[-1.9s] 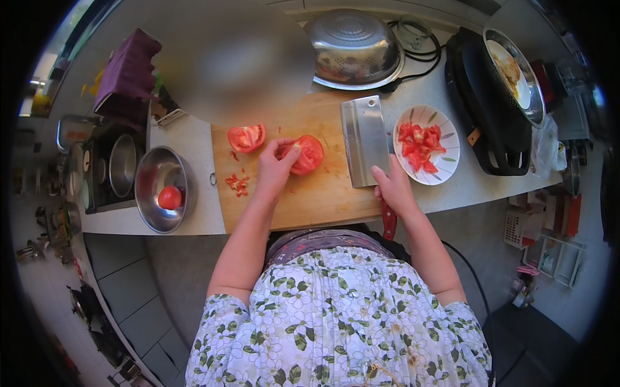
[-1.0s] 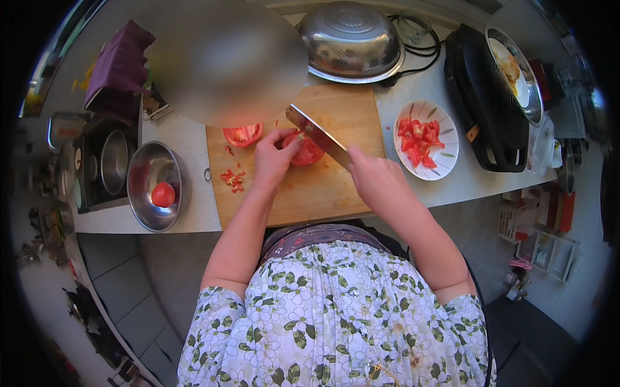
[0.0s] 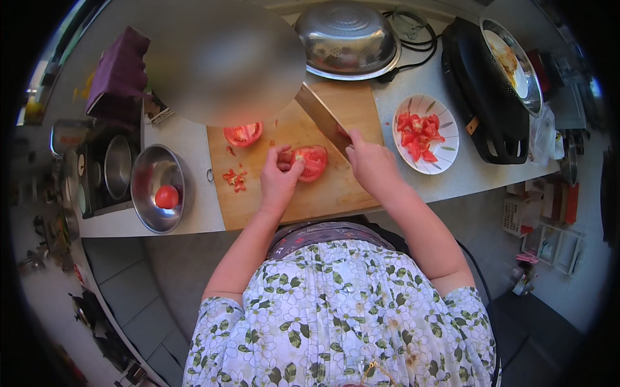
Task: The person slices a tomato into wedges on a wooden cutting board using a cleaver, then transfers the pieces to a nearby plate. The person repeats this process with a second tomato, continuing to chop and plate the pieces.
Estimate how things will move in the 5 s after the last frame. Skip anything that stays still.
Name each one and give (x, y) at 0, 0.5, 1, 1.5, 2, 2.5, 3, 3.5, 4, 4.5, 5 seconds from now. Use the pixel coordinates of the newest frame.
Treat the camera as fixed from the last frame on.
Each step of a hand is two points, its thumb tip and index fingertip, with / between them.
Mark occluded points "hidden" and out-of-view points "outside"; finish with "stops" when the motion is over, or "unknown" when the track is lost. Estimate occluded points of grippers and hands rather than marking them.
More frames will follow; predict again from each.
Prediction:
cleaver with red handle: (327, 123) (341, 163) (327, 159) (325, 144) (338, 150) (321, 145) (315, 136) (334, 145) (315, 146) (318, 151) (306, 145)
tomato half: (309, 163) (310, 165) (311, 165) (301, 163) (301, 147) (299, 149) (301, 153) (300, 153) (295, 154) (295, 154) (289, 161)
left hand: (301, 159)/(293, 150) (306, 162)/(298, 151) (310, 166)/(298, 155) (300, 163)/(287, 157) (302, 151)/(288, 136) (304, 152)/(288, 136) (309, 162)/(292, 146) (304, 154)/(283, 146) (308, 157)/(288, 146) (307, 159)/(288, 148) (301, 165)/(283, 151)
right hand: (351, 150)/(354, 139) (373, 194)/(378, 183) (363, 191)/(360, 182) (354, 170)/(358, 160) (369, 182)/(374, 173) (358, 179)/(353, 166) (345, 161)/(346, 151) (362, 177)/(369, 166) (343, 176)/(345, 167) (351, 186)/(349, 177) (338, 174)/(339, 165)

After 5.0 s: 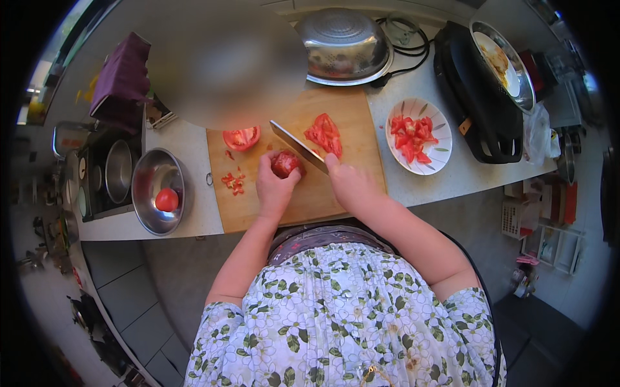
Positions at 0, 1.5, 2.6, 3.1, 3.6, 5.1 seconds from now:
cleaver with red handle: (302, 149) (368, 141) (367, 142) (369, 145) (371, 145) (370, 153)
small tomato piece: hidden (308, 145) (313, 144) (405, 297) hidden hidden
left hand: (297, 169)/(280, 155) (300, 151)/(300, 147) (307, 147)/(310, 143) (322, 303)/(352, 266) (359, 382)/(399, 367) (314, 157)/(309, 121)
right hand: (333, 177)/(334, 169) (375, 166)/(381, 159) (375, 168)/(382, 154) (376, 170)/(382, 165) (378, 169)/(384, 161) (378, 179)/(382, 172)

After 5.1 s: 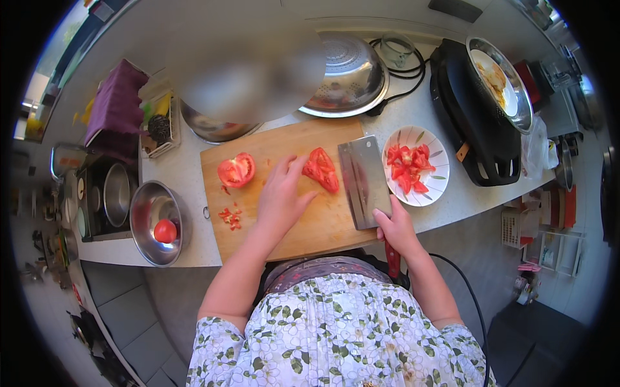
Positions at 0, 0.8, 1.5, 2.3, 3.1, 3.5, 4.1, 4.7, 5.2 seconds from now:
cleaver with red handle: (366, 185) (339, 183) (459, 165) (332, 183) (326, 193) (311, 183) (292, 168) (311, 166) (331, 174)
tomato half: (280, 193) (280, 193) (280, 193) (287, 187) (298, 185) stops
pile of tomato wedges: (322, 169) (335, 161) (407, 165) stops
left hand: (310, 192)/(304, 157) (340, 180)/(334, 138) (355, 176)/(356, 140) (283, 191)/(275, 178) (302, 187)/(293, 180) (302, 188)/(293, 183) (305, 191)/(295, 185) (303, 192)/(294, 184) (297, 188)/(287, 175)
right hand: (374, 211)/(379, 202) (349, 203)/(357, 187) (454, 196)/(459, 189) (356, 214)/(361, 203) (357, 225)/(357, 213) (341, 213)/(344, 202) (325, 198)/(322, 186) (334, 192)/(339, 180) (356, 204)/(361, 192)

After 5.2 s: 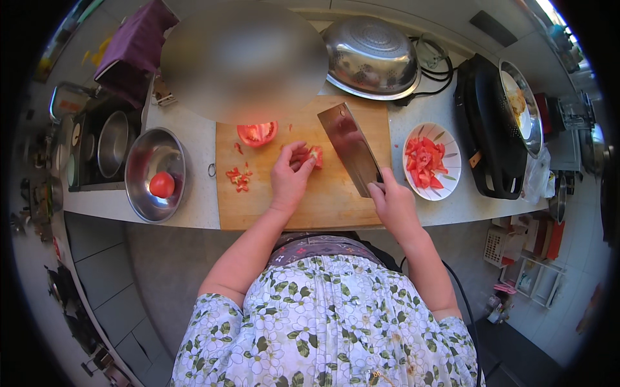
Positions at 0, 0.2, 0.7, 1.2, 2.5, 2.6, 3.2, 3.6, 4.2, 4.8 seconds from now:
cleaver with red handle: (352, 152) (353, 159) (353, 166) (343, 169) (312, 142) (314, 152) (331, 148) (367, 149) (357, 168) (351, 174)
tomato half: (310, 157) (310, 156) (311, 158) (314, 165) (315, 169) (311, 167) (314, 169) (312, 170) (316, 173) (308, 163)
left hand: (313, 159)/(304, 144) (313, 159)/(304, 143) (312, 162)/(307, 147) (314, 161)/(309, 155) (317, 170)/(312, 165) (316, 171)/(311, 166) (314, 173)/(310, 167) (307, 180)/(306, 160) (311, 178)/(315, 168) (305, 165)/(307, 160)
right hand: (371, 186)/(378, 175) (372, 194)/(380, 185) (371, 200)/(377, 191) (367, 204)/(371, 194) (341, 180)/(342, 171) (341, 185)/(343, 174) (353, 175)/(358, 161) (379, 186)/(388, 178) (372, 204)/(381, 197) (367, 209)/(375, 202)

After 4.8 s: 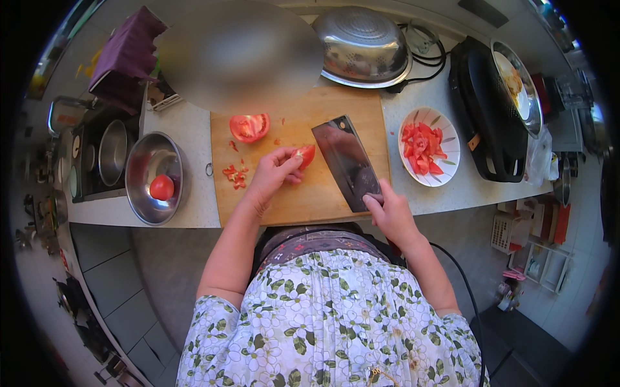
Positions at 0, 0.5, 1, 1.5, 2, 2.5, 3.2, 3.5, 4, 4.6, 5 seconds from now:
cleaver with red handle: (347, 164) (343, 168) (327, 174) (303, 154) (317, 142) (340, 153) (328, 150) (327, 157) (318, 172) (317, 151) (340, 157)
tomato half: (303, 157) (304, 167) (301, 170) (299, 170) (305, 170) (308, 170) (299, 168) (299, 167) (297, 170) stops
left hand: (301, 159)/(302, 154) (286, 169)/(286, 157) (305, 169)/(299, 163) (305, 169)/(296, 165) (307, 170)/(297, 167) (304, 176)/(308, 163) (294, 168)/(295, 163) (293, 167)/(294, 163) (296, 171)/(291, 165) (300, 175)/(295, 167) (299, 179)/(296, 168)
right hand: (366, 199)/(373, 192) (364, 202)/(371, 195) (356, 207)/(360, 199) (335, 183)/(334, 175) (337, 169)/(342, 158) (363, 189)/(369, 179) (354, 182)/(358, 172) (355, 192)/(359, 182) (351, 202)/(353, 194) (338, 177)/(340, 166) (364, 193)/(368, 182)

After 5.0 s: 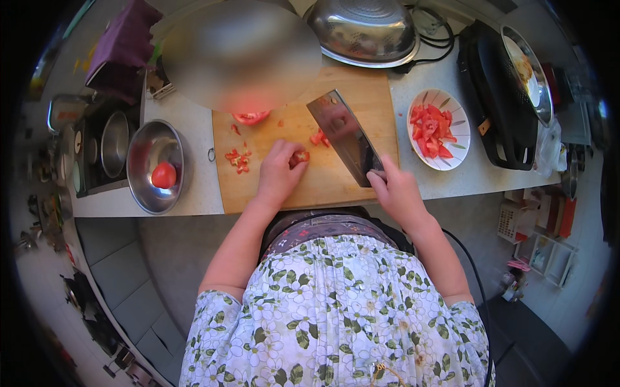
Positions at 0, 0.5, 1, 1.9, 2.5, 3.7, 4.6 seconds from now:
cleaver with red handle: (346, 138) (329, 164) (320, 163) (313, 164) (300, 145) (386, 142) (383, 144)
tomato half: (300, 156) (284, 153) (282, 157) hidden hidden hidden hidden
pile of tomato chunks: (322, 136) (322, 136) (322, 136) (322, 136) (322, 136) (322, 136) (343, 125)
left hand: (304, 162)/(301, 151) (292, 157)/(283, 150) (281, 154)/(279, 153) (287, 155)/(285, 156) (287, 154)/(284, 155) (276, 153)/(277, 150) (343, 134)/(342, 112)
right hand: (371, 176)/(376, 165) (360, 194)/(363, 183) (353, 197)/(356, 185) (352, 202)/(350, 193) (333, 179)/(333, 168) (396, 177)/(401, 168) (393, 177)/(400, 169)

